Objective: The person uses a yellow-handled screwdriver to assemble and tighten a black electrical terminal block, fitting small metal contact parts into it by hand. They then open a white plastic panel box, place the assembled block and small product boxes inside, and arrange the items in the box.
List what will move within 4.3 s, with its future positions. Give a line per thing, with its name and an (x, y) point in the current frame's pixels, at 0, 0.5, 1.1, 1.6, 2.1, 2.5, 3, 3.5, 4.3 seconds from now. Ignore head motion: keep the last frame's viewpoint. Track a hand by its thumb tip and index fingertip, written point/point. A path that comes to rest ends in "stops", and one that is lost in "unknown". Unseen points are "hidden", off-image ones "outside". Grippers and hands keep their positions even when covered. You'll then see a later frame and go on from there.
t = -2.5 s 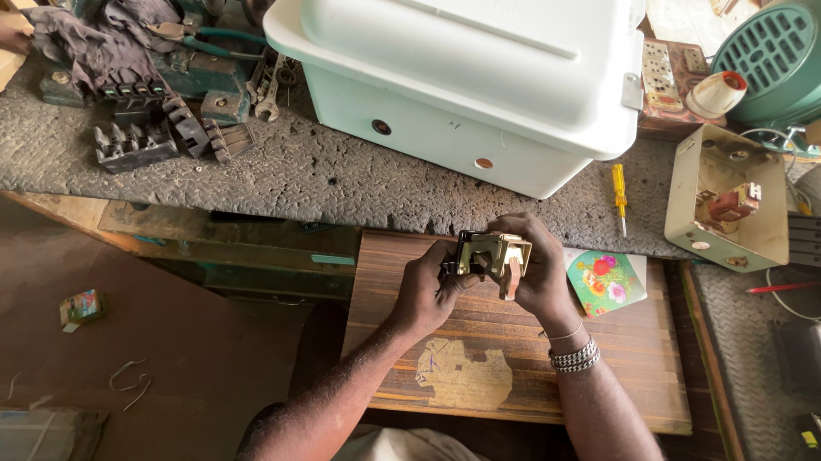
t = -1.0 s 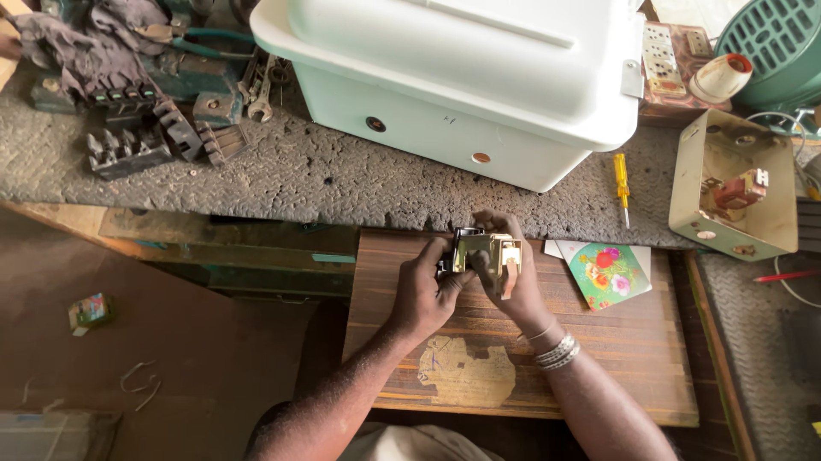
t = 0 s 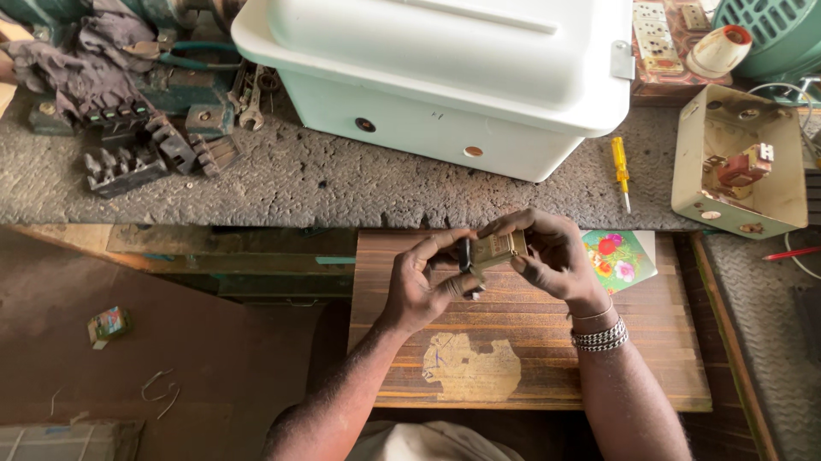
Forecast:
brass and black electrical contact assembly: (493, 251) (470, 260) (480, 269) (481, 272) (476, 270) (461, 244) (458, 250) (468, 259) (689, 159)
left hand: (476, 281)/(468, 237) (442, 248)/(455, 229) (446, 252)/(456, 238) (445, 255)/(454, 232) (443, 250)/(448, 228) (436, 244)/(431, 224) (457, 264)/(440, 232) (464, 278)/(446, 235) (473, 298)/(443, 223)
right hand: (516, 264)/(503, 238) (524, 231)/(499, 221) (472, 265)/(481, 242) (468, 268)/(476, 244) (466, 273)/(473, 233) (504, 251)/(482, 215) (471, 273)/(465, 243) (490, 282)/(480, 250) (688, 184)/(717, 180)

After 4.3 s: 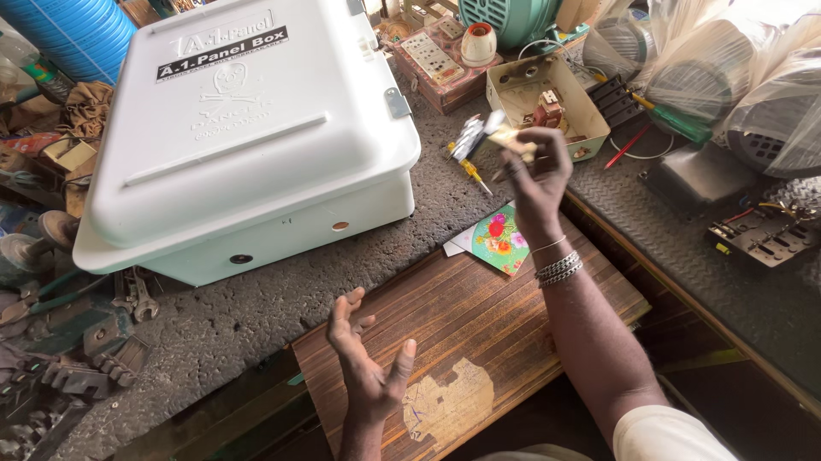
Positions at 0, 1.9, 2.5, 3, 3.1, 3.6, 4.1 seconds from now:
brass and black electrical contact assembly: (494, 134) hidden (533, 80) stops
wooden pull-out board: (468, 339) (468, 339) (474, 337) (466, 320) (454, 304) (430, 284) (432, 285)
left hand: (407, 340)/(343, 297) (461, 332)/(422, 282) outside/(491, 420) (449, 434)/(405, 387) (436, 396)/(396, 365) (375, 341)/(380, 314) (377, 344)/(369, 313)
right hand: (504, 153)/(520, 138) (515, 179)/(515, 146) (495, 428)/(490, 382) (464, 360)/(462, 321) (445, 334)/(443, 296) (466, 260)/(475, 249) (479, 254)/(498, 211)

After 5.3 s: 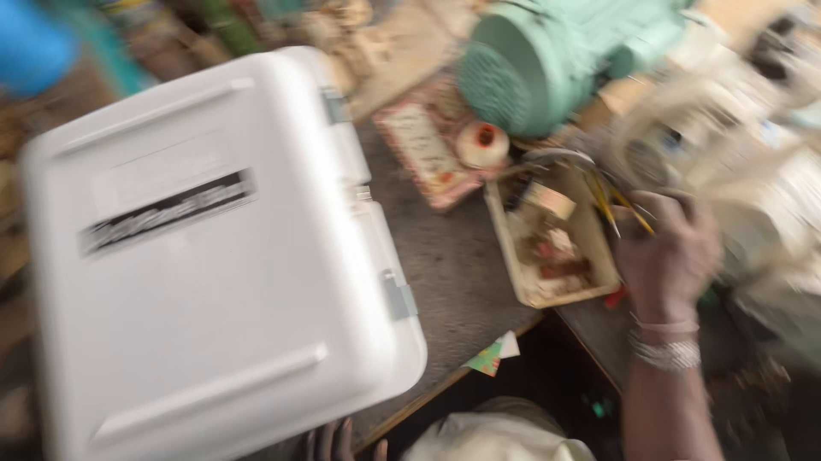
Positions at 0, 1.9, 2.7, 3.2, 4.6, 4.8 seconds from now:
white plastic panel box with hinged lid: (218, 256) (218, 256) (278, 223) (28, 388) (132, 376) (125, 359)
blue Swastik carton: hidden hidden hidden hidden (236, 168) (283, 168)
left hand: (378, 445)/(345, 423) outside outside/(173, 458) outside outside outside

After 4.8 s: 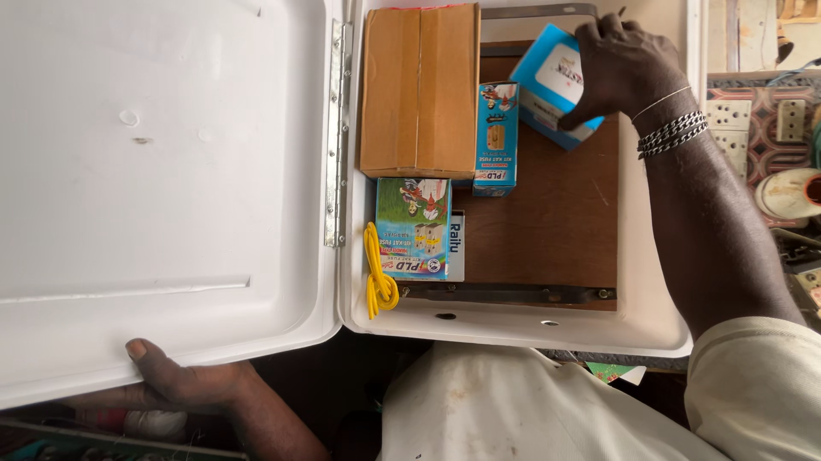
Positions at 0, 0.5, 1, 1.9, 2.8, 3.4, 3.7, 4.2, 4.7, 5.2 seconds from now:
white plastic panel box with hinged lid: (346, 173) (339, 180) (329, 194) (441, 198) (350, 165) stops
blue Swastik carton: (559, 85) (586, 124) (590, 133) stops
coil of yellow wire: (378, 271) (378, 271) (374, 265) outside outside outside stops
blue and green PLD fuse carton: (413, 228) (413, 228) (413, 228) (413, 228) (428, 235) (475, 318) (511, 327) (488, 280) (463, 274) (483, 281)
left hand: (152, 345)/(57, 386) (190, 325)/(96, 356) (150, 343)/(48, 361) (380, 301)/(305, 277) (443, 281)/(389, 210) (475, 374)/(494, 344) (512, 400)/(464, 322) (437, 279)/(433, 208) (414, 300)/(386, 219) (436, 318)/(410, 244)
right hand: (565, 135)/(586, 31) (583, 176)/(631, 108) (386, 302)/(359, 293) outside unknown

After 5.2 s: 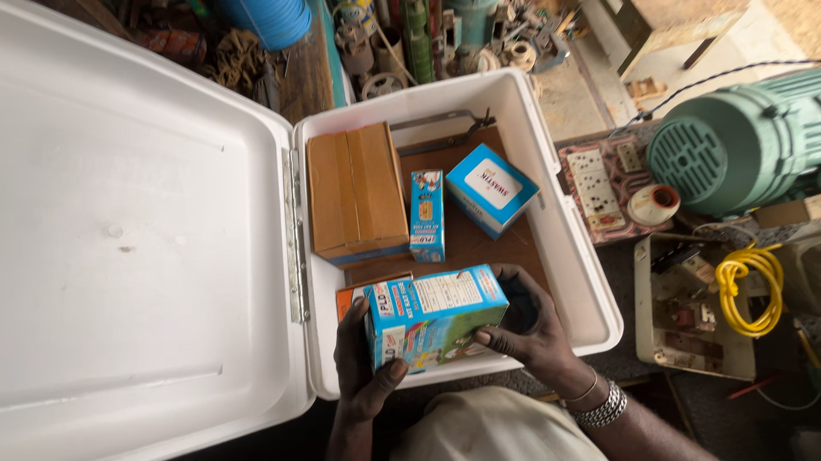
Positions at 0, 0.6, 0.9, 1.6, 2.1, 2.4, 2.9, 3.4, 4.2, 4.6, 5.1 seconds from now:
blue and green PLD fuse carton: (434, 318) (460, 296) (473, 297) (466, 305) (472, 297) (483, 305) (434, 303) (419, 309) (376, 317) outside hidden
cream porcelain fuse base: hidden hidden hidden hidden hidden hidden hidden hidden outside outside (448, 429)
porcelain fuse carrier with copper contacts: hidden hidden hidden hidden hidden hidden hidden hidden outside (401, 447) (488, 420)
left hand: (400, 360)/(366, 299) (448, 327)/(407, 277) (470, 335)/(427, 275) (454, 341)/(431, 277) (430, 333)/(413, 258) (394, 317)/(390, 257) (378, 281)/(438, 259) (363, 288)/(411, 255) outside/(319, 453) outside/(378, 407) outside/(445, 384)
right hand: (480, 336)/(485, 276) (516, 300)/(498, 256) (534, 296)/(512, 253) (533, 281)/(506, 254) (528, 282)/(524, 245) (546, 256)/(524, 234) (461, 326)/(447, 262) (444, 335)/(421, 276) (499, 296)/(468, 261) (512, 360)/(432, 325) (530, 445)/(485, 411)

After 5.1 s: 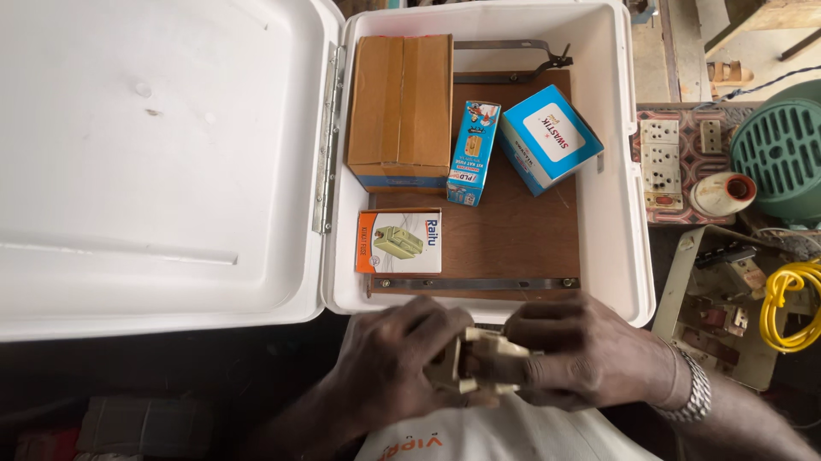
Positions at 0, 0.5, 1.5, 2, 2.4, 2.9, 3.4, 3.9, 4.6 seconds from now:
cream porcelain fuse base: (452, 362) (397, 320) (569, 337) (663, 312) (665, 285) stops
porcelain fuse carrier with copper contacts: (500, 362) (787, 260) (657, 247) stops
left hand: (486, 404)/(456, 321) (371, 346)/(352, 279) (540, 363)/(539, 302) (406, 262)/(395, 218) (402, 285)/(397, 237) (388, 267)/(407, 201) (385, 262)/(400, 210) (386, 256)/(399, 211) (379, 263)/(396, 254)
right hand: (527, 396)/(493, 355) (745, 286)/outside (557, 369)/(592, 281) (626, 327)/(682, 302) (690, 279)/(722, 260) (445, 261)/(430, 216) (425, 282)/(420, 208) (424, 273)/(427, 212) (450, 225)/(453, 216)

